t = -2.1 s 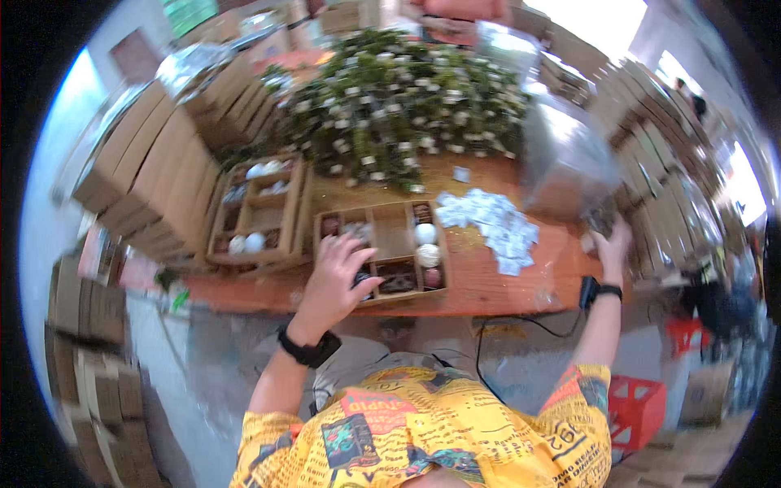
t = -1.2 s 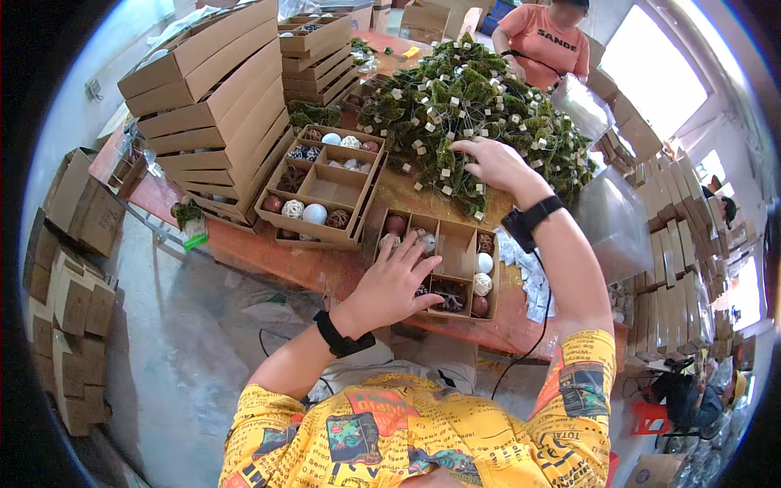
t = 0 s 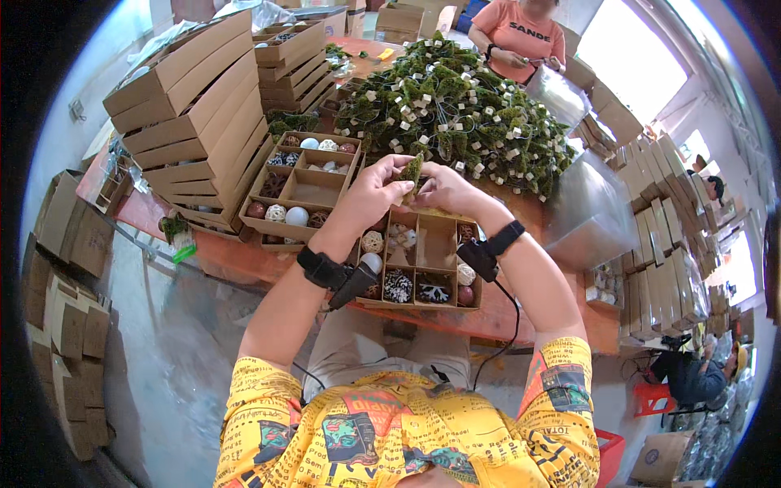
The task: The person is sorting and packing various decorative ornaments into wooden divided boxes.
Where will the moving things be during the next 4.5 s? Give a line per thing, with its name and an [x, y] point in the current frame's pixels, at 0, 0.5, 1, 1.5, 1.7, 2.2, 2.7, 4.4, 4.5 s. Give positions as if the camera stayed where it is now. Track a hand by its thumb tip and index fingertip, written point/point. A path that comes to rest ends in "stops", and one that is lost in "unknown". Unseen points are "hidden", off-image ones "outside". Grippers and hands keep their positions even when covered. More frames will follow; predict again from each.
pair of mini moss trees: [412, 174] [405, 177] [414, 190] [425, 211] [430, 229] [422, 243] [427, 257] [428, 244] [428, 244]
left hand: [409, 183]/[416, 162] [384, 174]/[391, 158] [407, 199]/[413, 180] [412, 215]/[413, 192] [394, 231]/[395, 212] [405, 273]/[397, 252] [408, 276]/[399, 255] stops
right hand: [415, 202]/[405, 180] [421, 183]/[418, 176] [422, 198]/[419, 181] [434, 218]/[435, 208] [436, 239]/[435, 224] [442, 264]/[428, 254] [409, 244]/[394, 231] [452, 168]/[462, 162] [455, 170]/[465, 163]

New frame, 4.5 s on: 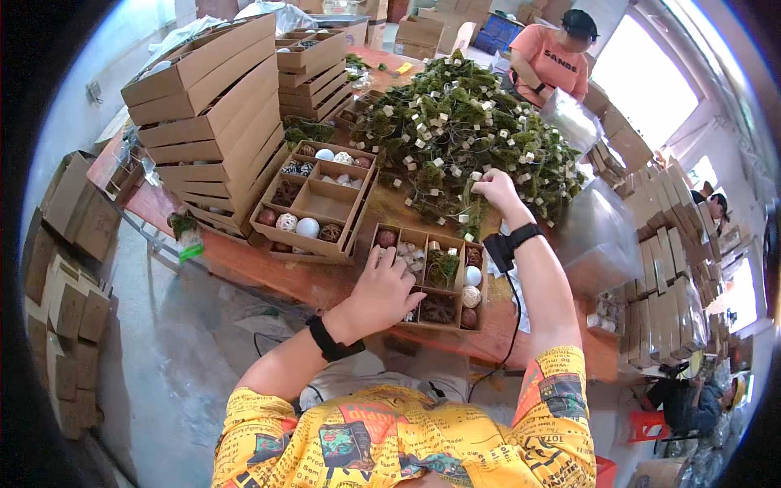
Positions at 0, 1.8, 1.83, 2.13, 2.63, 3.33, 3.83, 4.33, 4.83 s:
pair of mini moss trees: [472, 205] [474, 175] [475, 175] [477, 180] [499, 181] [465, 184] [471, 196] [471, 205] [466, 212]
left hand: [421, 297]/[417, 273] [451, 217]/[462, 196] [452, 217]/[462, 197] [455, 205]/[459, 187] [467, 183]/[453, 155] [474, 184]/[473, 170] [472, 207]/[474, 192] [475, 219]/[483, 199] [464, 226]/[477, 179]
right hand: [475, 192]/[485, 185] [495, 143]/[496, 137] [497, 142]/[499, 136] [497, 154]/[499, 148] [521, 171]/[521, 167] [483, 205]/[481, 199] [492, 192]/[493, 174] [482, 204]/[479, 193] [474, 212]/[470, 196]

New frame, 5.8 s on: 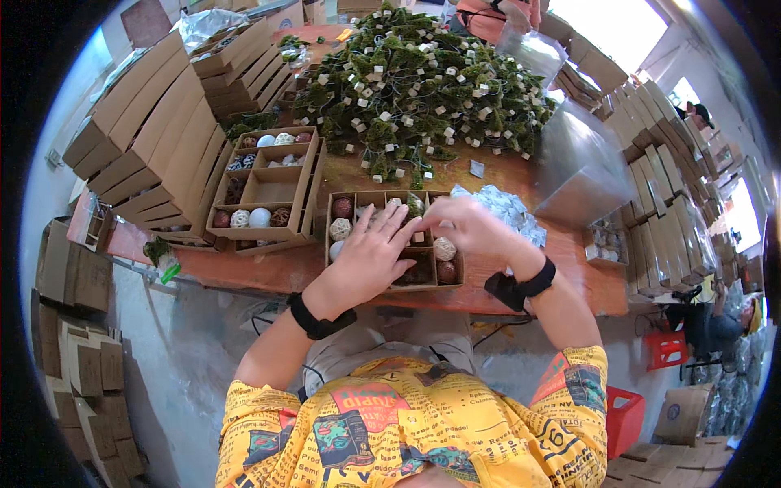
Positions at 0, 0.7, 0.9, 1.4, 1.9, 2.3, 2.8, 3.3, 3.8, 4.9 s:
clear plastic lid: hidden hidden hidden hidden hidden [577, 147] [606, 118] [433, 226] [395, 236] [396, 239]
left hand: [407, 261]/[416, 220] [423, 275]/[426, 226] [421, 269]/[421, 227] [417, 264]/[416, 226] [417, 267]/[418, 226] [419, 268]/[420, 226] [424, 269]/[425, 224] [396, 244]/[370, 190] [344, 229]/[318, 206] [341, 241]/[332, 226]
right hand: [436, 231]/[425, 227] [476, 173]/[485, 169] [481, 172]/[488, 165] [432, 229]/[431, 226] [515, 151]/[518, 146] [588, 148]/[590, 160] [625, 117]/[627, 117] [486, 176]/[488, 185] [442, 195]/[439, 190] [436, 194]/[433, 194]

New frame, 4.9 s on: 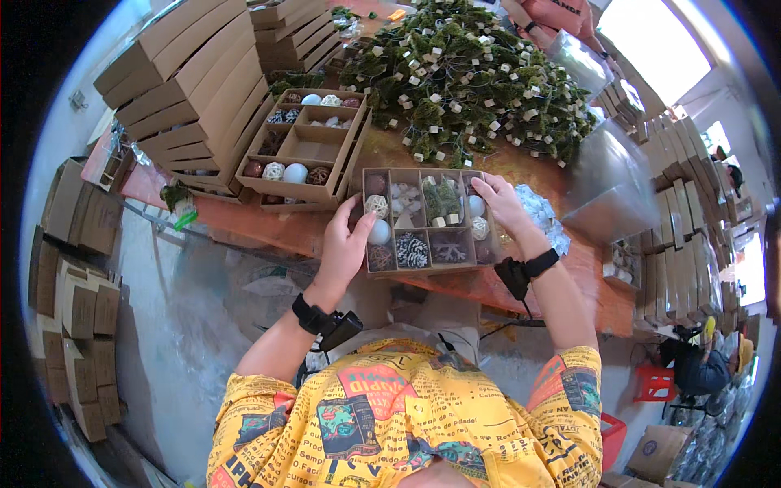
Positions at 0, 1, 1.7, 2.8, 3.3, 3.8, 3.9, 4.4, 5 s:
divided brown ornament box: [427, 221] [649, 282] [625, 272] [633, 261] stops
pair of mini moss trees: [442, 200] [655, 297] hidden hidden hidden hidden hidden hidden hidden
clear plastic lid: [427, 220] [649, 281] [626, 271] [634, 258] stops
pair of mini moss trees: hidden [456, 163] [456, 163] [457, 172] [505, 160] [495, 141] [497, 140] [485, 151] [493, 148]
left hand: [374, 211]/[366, 196] [426, 253]/[427, 224] [426, 257]/[433, 231] [425, 254]/[427, 230] [444, 216]/[444, 193] [496, 144]/[500, 131] [498, 135]/[498, 127] [485, 147]/[485, 141] [482, 147]/[485, 142]
right hand: [472, 182]/[468, 182] [663, 322]/[660, 318] [630, 249]/[637, 241] [481, 178]/[455, 162] [526, 166]/[518, 146] [503, 159]/[508, 131] [503, 158]/[512, 132] [494, 144]/[489, 131] [508, 133]/[503, 134]

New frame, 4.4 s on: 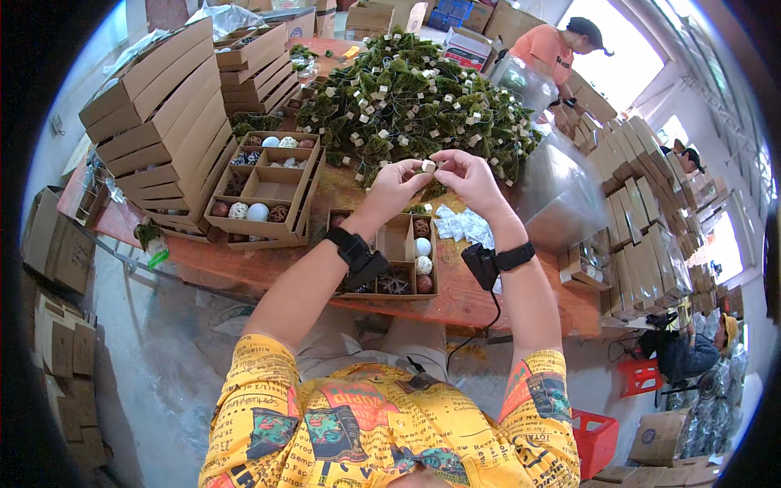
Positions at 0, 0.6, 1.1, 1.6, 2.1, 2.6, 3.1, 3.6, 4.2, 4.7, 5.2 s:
pair of mini moss trees: [430, 179] [437, 176] [425, 194] [418, 217] [395, 232] [398, 234] [395, 239] [396, 243] stops
left hand: [429, 176]/[430, 170] [426, 176]/[430, 171] [377, 163]/[385, 158] [364, 193]/[368, 191] [376, 217]/[379, 214] [389, 249]/[391, 231] [383, 266]/[383, 247] [379, 267]/[385, 246] [374, 261]/[385, 241] stops
right hand: [437, 172]/[433, 160] [450, 160]/[445, 162] [432, 195]/[433, 186] [425, 214]/[423, 211] [397, 220]/[398, 220] [401, 224]/[398, 218] [402, 229]/[390, 223] [407, 233]/[394, 229] [406, 239]/[396, 233] [403, 238]/[395, 237] [398, 236]/[397, 235]

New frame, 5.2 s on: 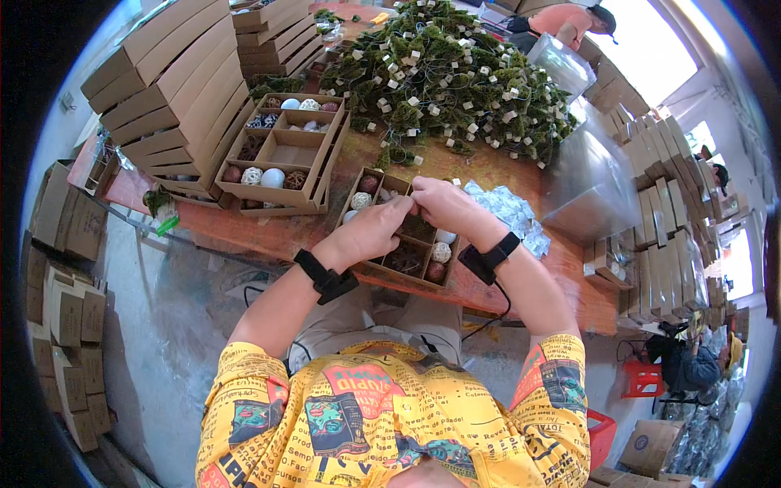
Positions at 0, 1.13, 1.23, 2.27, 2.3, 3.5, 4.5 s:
pair of mini moss trees: hidden [444, 182] [442, 180] [493, 165] [494, 165] [524, 180] [489, 165]
left hand: [396, 237]/[409, 211] [416, 252]/[427, 221] [417, 250]/[428, 220] [491, 171]/[492, 171] [491, 170]/[493, 171] [512, 198]/[497, 204] [474, 186]/[475, 189]
right hand: [423, 210]/[421, 208] [462, 181]/[460, 176] [460, 187]/[460, 182] [498, 190]/[497, 188] [496, 190]/[496, 189] [530, 180]/[535, 177] [501, 159]/[505, 158]

